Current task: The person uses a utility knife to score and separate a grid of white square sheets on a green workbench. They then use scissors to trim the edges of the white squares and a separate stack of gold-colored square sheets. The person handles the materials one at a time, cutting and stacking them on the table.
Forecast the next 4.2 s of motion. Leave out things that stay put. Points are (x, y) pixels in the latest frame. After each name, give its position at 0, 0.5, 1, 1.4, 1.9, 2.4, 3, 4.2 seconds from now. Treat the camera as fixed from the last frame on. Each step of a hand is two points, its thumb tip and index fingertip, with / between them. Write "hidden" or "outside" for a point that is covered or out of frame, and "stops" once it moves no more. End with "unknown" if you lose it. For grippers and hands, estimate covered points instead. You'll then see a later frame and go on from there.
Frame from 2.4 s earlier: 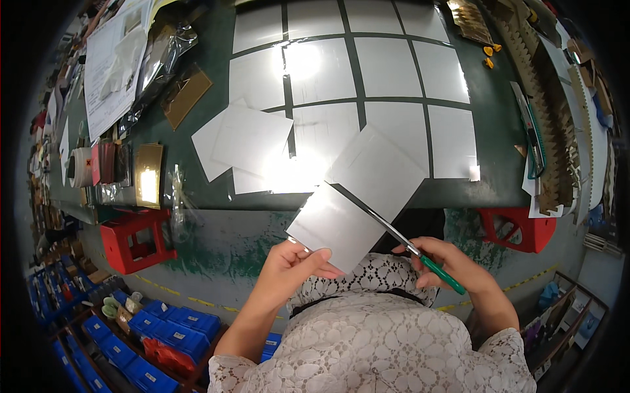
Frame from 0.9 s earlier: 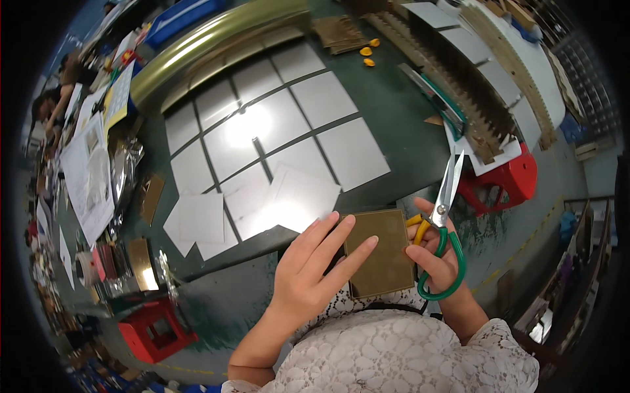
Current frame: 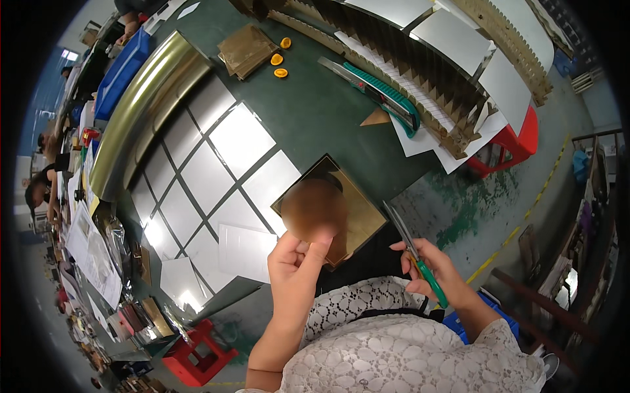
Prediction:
scissors with green and yellow handles: (416, 257) (415, 257) (416, 255) (407, 242) (403, 231) (409, 236) (410, 265) (403, 242)
gold square sheet with white back: (329, 211) (331, 210) (335, 209) (342, 213) (338, 249) (360, 277) (310, 228) (340, 227)
left hand: (323, 234)/(325, 218) (328, 231)/(329, 216) (332, 226)/(333, 214) (339, 232)/(342, 222) (335, 271)/(330, 247) (330, 275)/(339, 262) (291, 242)/(298, 224) (328, 236)/(336, 228)
right hand: (399, 294)/(396, 247) (397, 294)/(393, 245) (399, 289)/(398, 246) (392, 273)/(391, 243) (408, 229)/(386, 239) (389, 266)/(389, 225) (394, 306)/(390, 256) (397, 268)/(387, 243)

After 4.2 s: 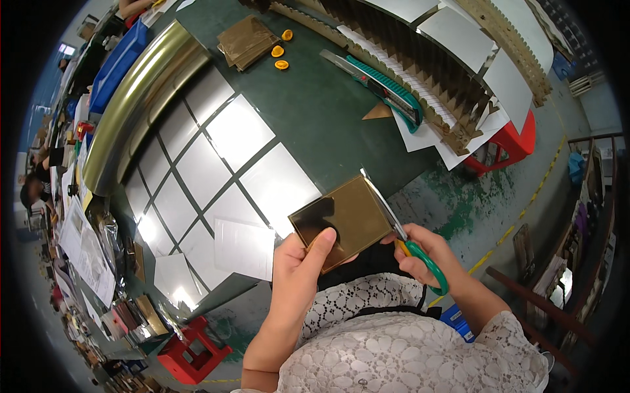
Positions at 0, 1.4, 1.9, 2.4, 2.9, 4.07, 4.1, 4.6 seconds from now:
scissors with green and yellow handles: (405, 238) (400, 270) (400, 269) (401, 268) (403, 267) (412, 251) (412, 252) (408, 265)
gold square sheet with white back: (341, 222) (309, 227) (312, 228) (314, 227) (317, 227) stops
left hand: (328, 231)/(336, 223) (304, 240)/(295, 217) (308, 238)/(297, 221) (312, 237)/(301, 221) (312, 235)/(303, 219) (304, 250)/(296, 236) (299, 248)/(295, 238) (294, 238)/(297, 228)
right hand: (399, 264)/(387, 239) (383, 312)/(377, 260) (383, 309)/(379, 257) (383, 308)/(381, 256) (385, 307)/(383, 256) (408, 278)/(393, 247) (404, 285)/(393, 248) (388, 303)/(387, 250)

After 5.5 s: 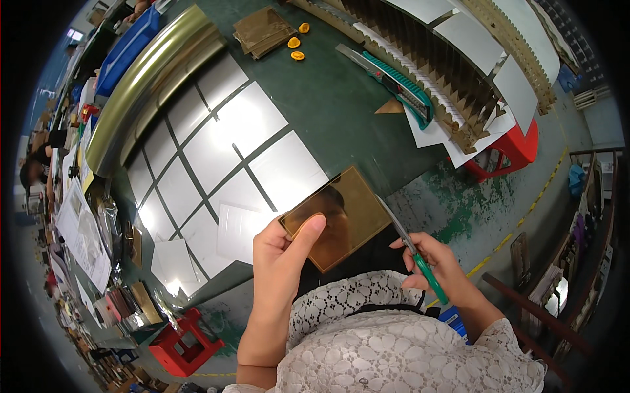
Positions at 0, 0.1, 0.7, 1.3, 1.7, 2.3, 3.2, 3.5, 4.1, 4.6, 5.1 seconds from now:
scissors with green and yellow handles: (413, 252) (413, 246) (416, 217) (397, 242) (380, 256) (383, 261) (397, 260) (398, 261) (406, 250) (405, 223) (412, 231)
gold square sheet with white back: (336, 218) (341, 217) (210, 229) (145, 303) stops
gold square sheet with white back: (242, 233) (242, 233) (242, 233) (242, 233) (243, 238) (208, 227) (295, 224) (294, 225) (314, 210) (352, 242) (358, 275)
left hand: (316, 219)/(319, 210) (325, 214)/(327, 207) (185, 244)/(175, 231) (134, 305)/(121, 313) (286, 261)/(268, 233) (190, 229)/(194, 214) (273, 213)/(280, 212) (275, 210)/(284, 207) (303, 197)/(308, 201) (342, 225)/(344, 222) (347, 274)/(340, 231)
right hand: (396, 289)/(398, 245) (398, 281)/(396, 241) (443, 215)/(401, 222) (416, 257)/(385, 237) (388, 278)/(367, 254) (372, 302)/(365, 253) (383, 304)/(376, 250) (383, 303)/(376, 250) (391, 286)/(389, 247) (413, 221)/(389, 233) (392, 266)/(389, 225)

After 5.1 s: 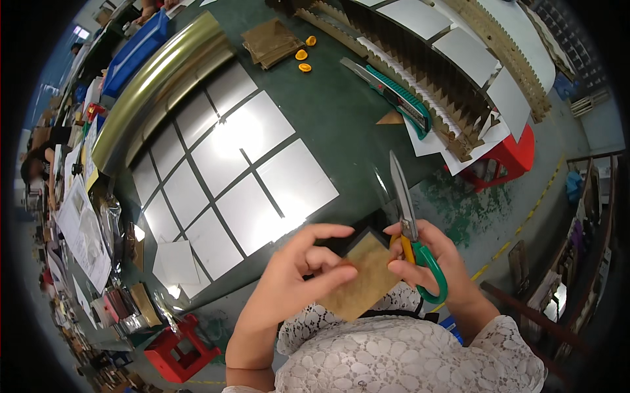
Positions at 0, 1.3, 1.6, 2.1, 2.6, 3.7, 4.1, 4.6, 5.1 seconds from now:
scissors with green and yellow handles: (411, 236) (404, 262) (404, 261) (407, 242) (412, 233) (405, 262) (404, 262) (405, 257) (395, 237)
gold square sheet with white back: (361, 275) (316, 227) (318, 228) (347, 226) (337, 240) (313, 211) (319, 214) (326, 213) (346, 225)
left hand: (349, 276)/(343, 236) (297, 241)/(300, 226) (299, 240)/(302, 225) (329, 234)/(336, 234) (315, 244)/(325, 228) (296, 233)/(310, 223) (306, 237)/(317, 224) (316, 234)/(326, 221) (335, 237)/(347, 231)
right hand: (392, 269)/(390, 230) (387, 305)/(381, 248) (387, 305)/(380, 248) (392, 272)/(390, 242) (411, 249)/(392, 235) (389, 304)/(385, 253) (389, 305)/(384, 251) (388, 295)/(389, 252) (385, 256)/(380, 243)

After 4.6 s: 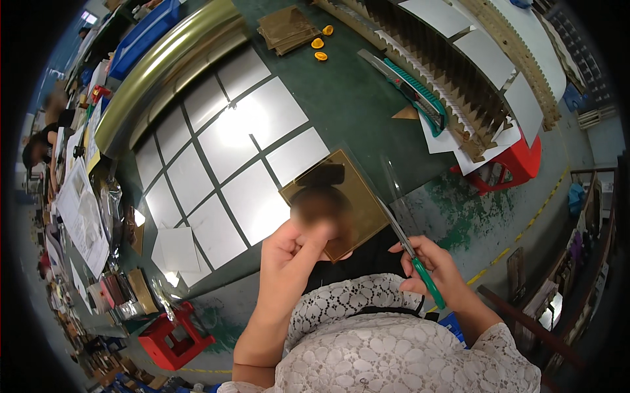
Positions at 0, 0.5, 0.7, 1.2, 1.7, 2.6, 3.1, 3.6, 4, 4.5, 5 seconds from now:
scissors with green and yellow handles: (411, 254) (403, 233) (404, 234) (407, 228) (412, 249) (406, 262) (406, 262) (410, 256) (414, 232) (407, 230) (380, 259)
gold square sheet with white back: (336, 205) (354, 219) (356, 219) (363, 226) (317, 221) (320, 221) (324, 224) (334, 218) (359, 214) (304, 222) (231, 263)
left hand: (325, 226)/(335, 213) (343, 230)/(355, 224) (347, 233)/(358, 225) (359, 248)/(364, 231) (291, 227)/(297, 221) (295, 223)/(301, 213) (299, 224)/(303, 217) (312, 217)/(317, 210) (343, 211)/(348, 214) (281, 223)/(289, 215) (203, 263)/(211, 257)
right hand: (393, 292)/(396, 249) (393, 253)/(388, 238) (393, 255)/(387, 238) (412, 234)/(392, 238) (415, 287)/(391, 243) (387, 305)/(385, 249) (387, 304)/(385, 248) (391, 294)/(392, 250) (398, 261)/(398, 232) (424, 229)/(391, 236) (396, 285)/(371, 256)

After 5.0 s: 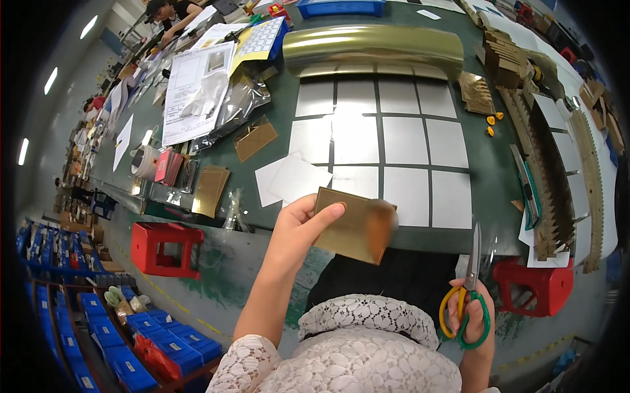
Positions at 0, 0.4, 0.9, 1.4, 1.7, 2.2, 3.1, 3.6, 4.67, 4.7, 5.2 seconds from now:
scissors with green and yellow handles: (470, 285) (462, 288) (461, 284) (456, 285) (456, 284) (452, 283) (446, 283) (488, 260) (471, 303) stops
gold square sheet with white back: (353, 225) (338, 211) (210, 190) stops
gold square sheet with white back: (298, 180) (298, 180) (298, 180) (305, 177) (308, 177) (312, 168) (313, 166) (434, 269) (449, 228) stops
left hand: (337, 208)/(340, 209) (321, 193)/(325, 192) (190, 190)/(171, 190) (320, 193)/(317, 181) (316, 184)/(318, 174) (334, 176)/(335, 171) (281, 139)/(279, 138) (402, 263)/(408, 249) (453, 226)/(446, 203) (454, 227)/(446, 204) (455, 230)/(450, 208)
right hand: (480, 303)/(455, 283) (471, 306)/(451, 286) (469, 301)/(448, 283) (460, 300)/(445, 283) (454, 299)/(443, 283) (452, 298)/(439, 284) (440, 298)/(432, 279) (464, 274)/(471, 246) (449, 324)/(461, 288) stops

